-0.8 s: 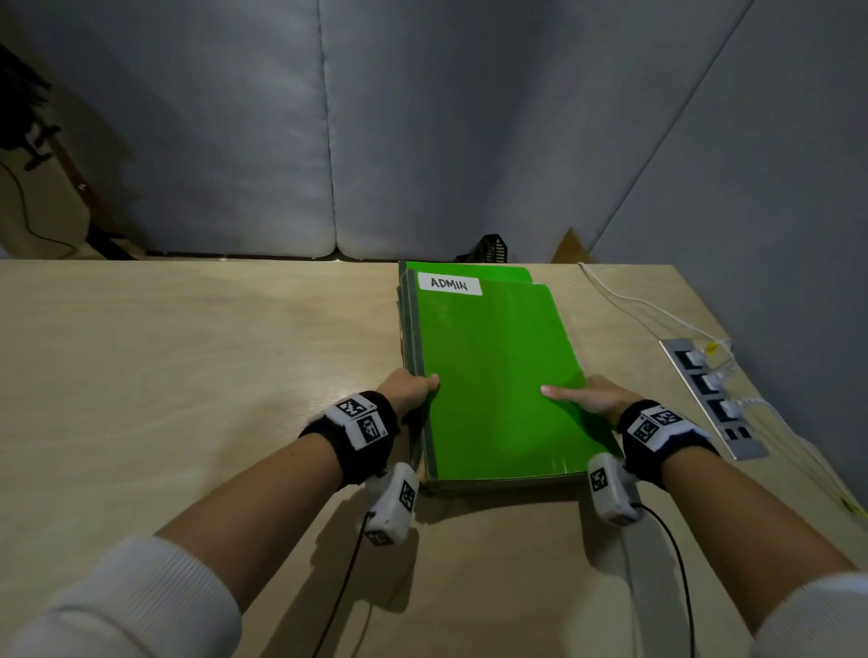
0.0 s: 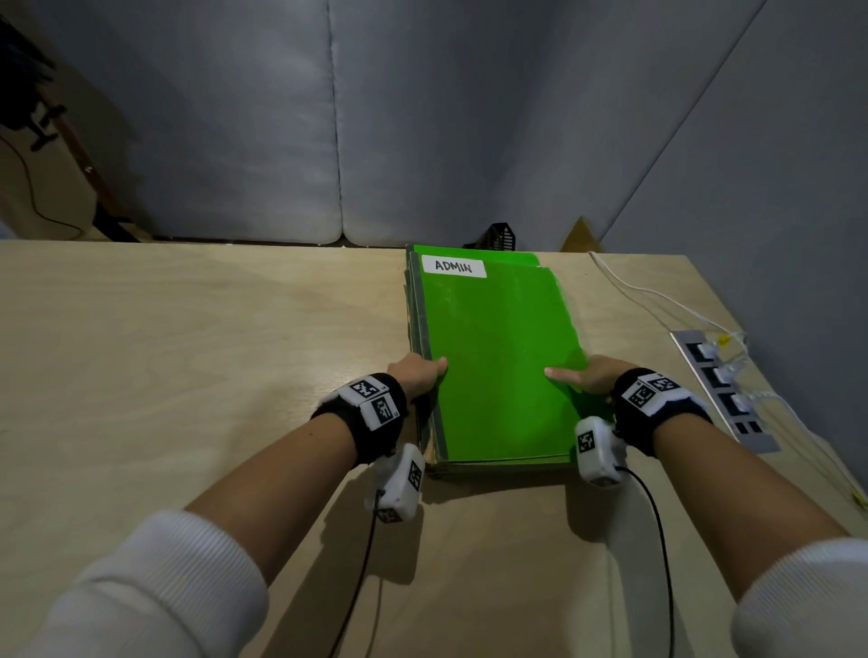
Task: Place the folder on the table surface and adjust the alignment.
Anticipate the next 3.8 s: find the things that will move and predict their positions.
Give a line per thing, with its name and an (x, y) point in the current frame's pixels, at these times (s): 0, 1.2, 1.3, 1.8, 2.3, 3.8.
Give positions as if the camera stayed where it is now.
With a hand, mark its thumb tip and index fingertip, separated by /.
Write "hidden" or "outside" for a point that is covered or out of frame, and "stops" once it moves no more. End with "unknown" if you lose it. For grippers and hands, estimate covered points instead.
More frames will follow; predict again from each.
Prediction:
left hand: (444, 359)/(422, 380) (467, 474)/(411, 388) (468, 475)/(411, 389) (449, 485)/(406, 400) (451, 479)/(408, 398) (419, 483)/(411, 416)
right hand: (543, 369)/(585, 373) (573, 483)/(591, 422) (573, 483)/(594, 421) (600, 477)/(599, 442) (600, 477)/(596, 438) (622, 474)/(617, 441)

